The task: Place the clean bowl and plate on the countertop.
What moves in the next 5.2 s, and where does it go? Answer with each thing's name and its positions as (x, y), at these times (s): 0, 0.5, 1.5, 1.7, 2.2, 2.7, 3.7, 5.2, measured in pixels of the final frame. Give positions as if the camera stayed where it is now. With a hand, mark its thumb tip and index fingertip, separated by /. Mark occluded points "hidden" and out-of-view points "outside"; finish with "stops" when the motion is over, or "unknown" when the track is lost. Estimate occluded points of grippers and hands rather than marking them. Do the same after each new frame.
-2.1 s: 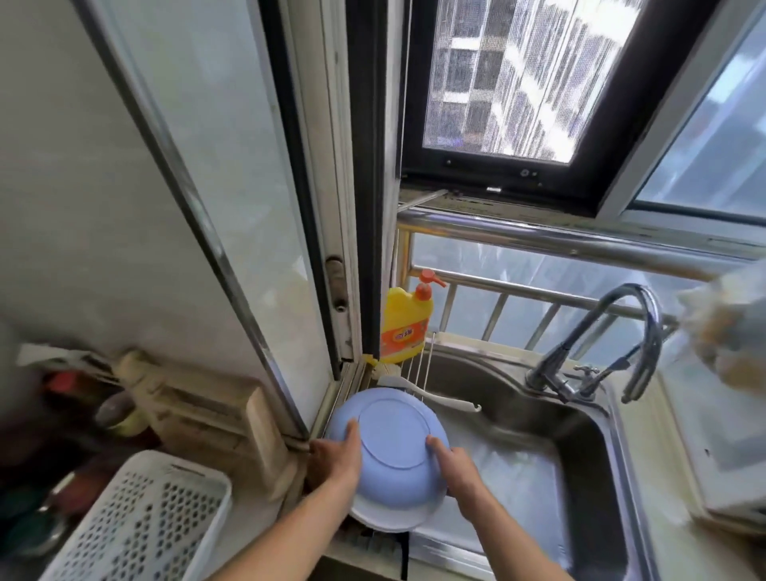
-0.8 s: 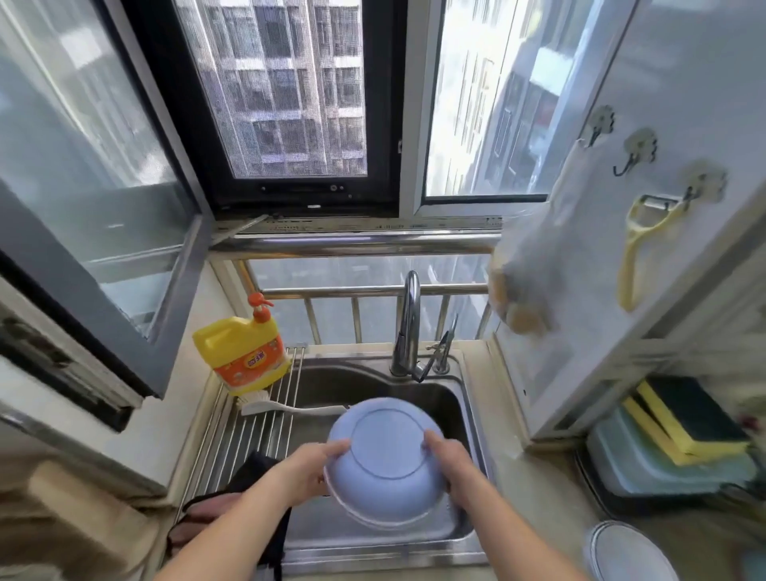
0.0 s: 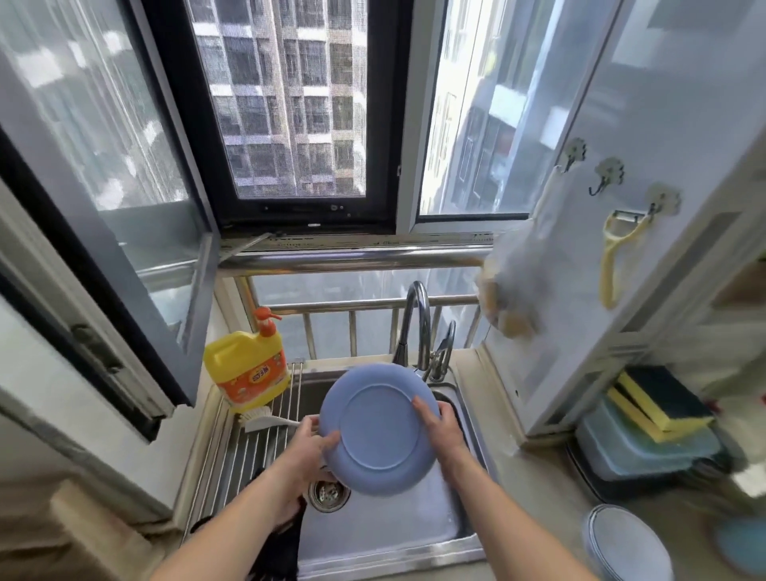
stack of pale blue and white plates: (378, 429) (475, 495) outside outside outside outside outside outside
stack of small white bowls: (627, 546) (627, 546) (627, 546) (627, 546) (627, 546) (627, 546) (663, 553) outside
left hand: (346, 433)/(334, 423) (412, 455)/(418, 455) outside outside outside outside (637, 563)/(616, 522) outside
right hand: (410, 399)/(420, 410) (514, 436)/(503, 453) outside outside outside outside (682, 568)/(683, 561) outside

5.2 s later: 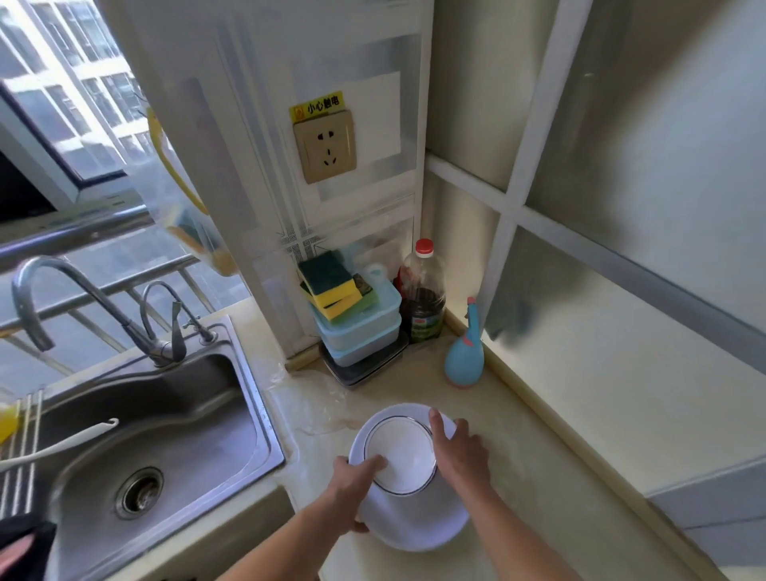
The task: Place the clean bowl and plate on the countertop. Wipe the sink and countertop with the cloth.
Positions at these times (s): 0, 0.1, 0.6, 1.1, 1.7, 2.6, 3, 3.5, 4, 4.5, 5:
stack of small white bowls: (400, 455) (393, 437) (374, 405) (379, 400) stops
yellow dish soap pump bottle: (7, 422) (7, 422) (7, 422) (7, 422) (7, 422) (7, 422) outside outside (175, 360) (256, 329) (260, 335)
white dish brush: (50, 449) (50, 449) (50, 449) (50, 449) (28, 466) (40, 496) (43, 492) outside stops
left hand: (386, 461)/(362, 465) (379, 444)/(356, 449) (299, 435)/(287, 429) (14, 510)/(19, 499) outside outside outside outside/(10, 454) (147, 424)/(169, 386) (202, 395)/(218, 375) (139, 423)/(152, 410)
right hand: (432, 410)/(453, 428) (428, 401)/(450, 413) (385, 380)/(401, 388) (104, 449)/(95, 454) (33, 446)/(26, 451) outside outside outside/(23, 384) (173, 385)/(206, 371) (246, 364)/(269, 360) (193, 408)/(193, 414)

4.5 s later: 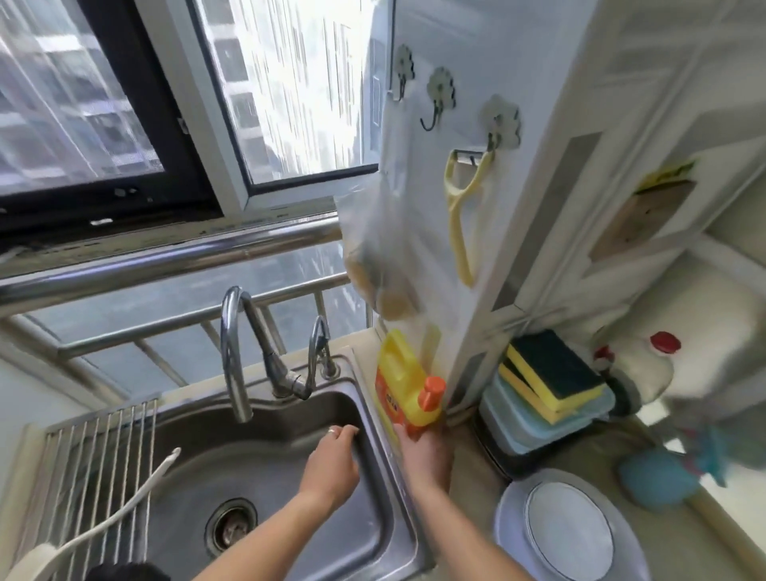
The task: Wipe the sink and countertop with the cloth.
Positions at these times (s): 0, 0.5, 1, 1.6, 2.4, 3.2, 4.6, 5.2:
white dish brush: (98, 527) (98, 527) (118, 521) (90, 478) (72, 517) stops
black and pink cloth: (124, 573) (124, 573) (124, 573) (124, 573) outside outside outside (425, 548)
left hand: (345, 456)/(356, 430) (276, 480)/(285, 461) outside/(79, 562) (62, 513)/(67, 501) outside outside outside outside
right hand: (395, 428)/(417, 425) (330, 468)/(329, 475) (135, 492)/(139, 495) (125, 489)/(122, 493) outside outside outside (389, 548)/(392, 530)

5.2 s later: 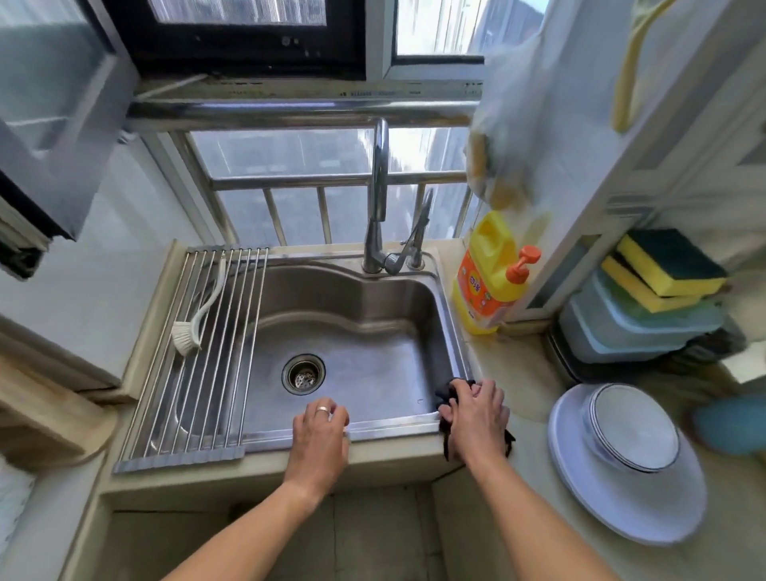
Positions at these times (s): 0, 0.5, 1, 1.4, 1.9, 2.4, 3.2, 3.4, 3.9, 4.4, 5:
black and pink cloth: (475, 422) (469, 379) (471, 388) (447, 444) (461, 362) (466, 352) (441, 311) (431, 305) (439, 363) (384, 422) (389, 350)
left hand: (340, 446)/(344, 435) (358, 403)/(360, 404) (359, 401)/(358, 405) (337, 418)/(334, 427) (333, 405)/(324, 419) (331, 406)/(325, 421) (318, 407)/(308, 430) (318, 407)/(307, 426) (317, 410)/(309, 429) (314, 412)/(307, 429) (304, 394)/(306, 401)
right hand: (447, 404)/(452, 393) (440, 377)/(447, 351) (438, 385)/(440, 359) (428, 397)/(437, 398) (438, 343)/(434, 325) (438, 356)/(430, 331) (427, 328)/(427, 300) (415, 329)/(425, 291) (425, 372)/(426, 362) (372, 401)/(377, 406) (369, 361)/(379, 334)

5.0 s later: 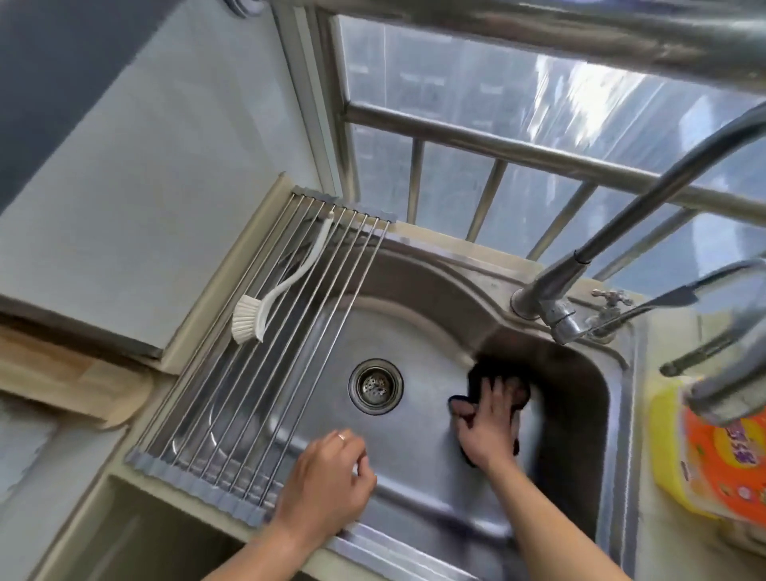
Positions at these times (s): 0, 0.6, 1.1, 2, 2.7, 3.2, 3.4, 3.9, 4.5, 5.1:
black and pink cloth: (491, 407) (421, 473) (435, 369) (412, 456) (354, 352) (320, 430) (329, 385) (364, 358) (346, 431) (500, 527)
left hand: (363, 460)/(362, 470) (355, 464)/(352, 472) (360, 497)/(372, 460) (357, 497)/(367, 472) (276, 398)/(263, 348) (273, 401)/(265, 349) (274, 399)/(264, 348) (274, 399)/(264, 348) (273, 400)/(263, 347) (265, 404)/(256, 359)
right hand: (460, 415)/(487, 380) (409, 501)/(400, 464) (418, 393)/(427, 362) (415, 479)/(395, 457) (333, 369)/(334, 336) (307, 395)/(307, 396) (320, 362)/(333, 326) (344, 351)/(332, 323) (322, 460)/(289, 448) (487, 501)/(462, 481)

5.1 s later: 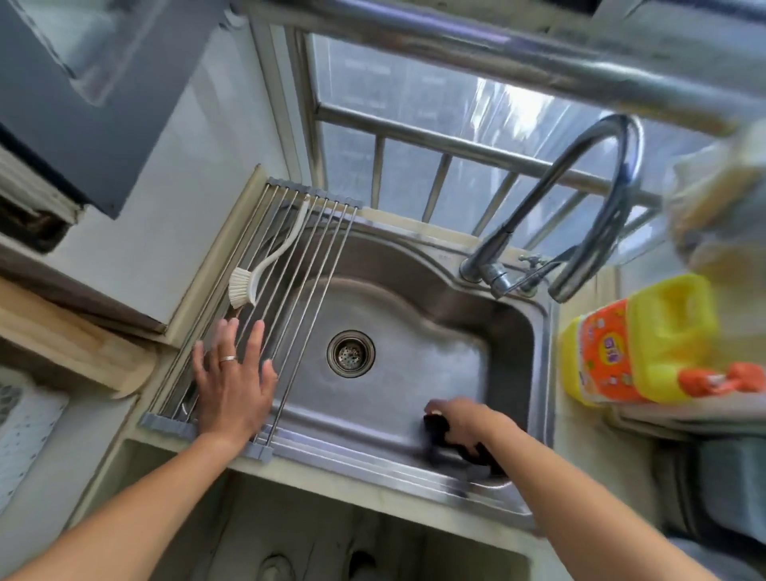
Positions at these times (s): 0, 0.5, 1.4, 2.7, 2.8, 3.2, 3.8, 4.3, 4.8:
stack of pale blue and white plates: (709, 563) (709, 563) (709, 563) outside outside outside outside outside outside
black and pink cloth: (461, 443) (485, 446) (561, 500) outside outside outside outside outside outside
left hand: (266, 363)/(253, 327) (362, 420)/(360, 408) (407, 477)/(409, 463) outside outside outside outside (595, 535)/(623, 523) (609, 540)/(611, 510)
right hand: (450, 426)/(430, 415) (473, 437)/(472, 433) (546, 526)/(576, 486) outside outside outside outside outside outside/(685, 574)

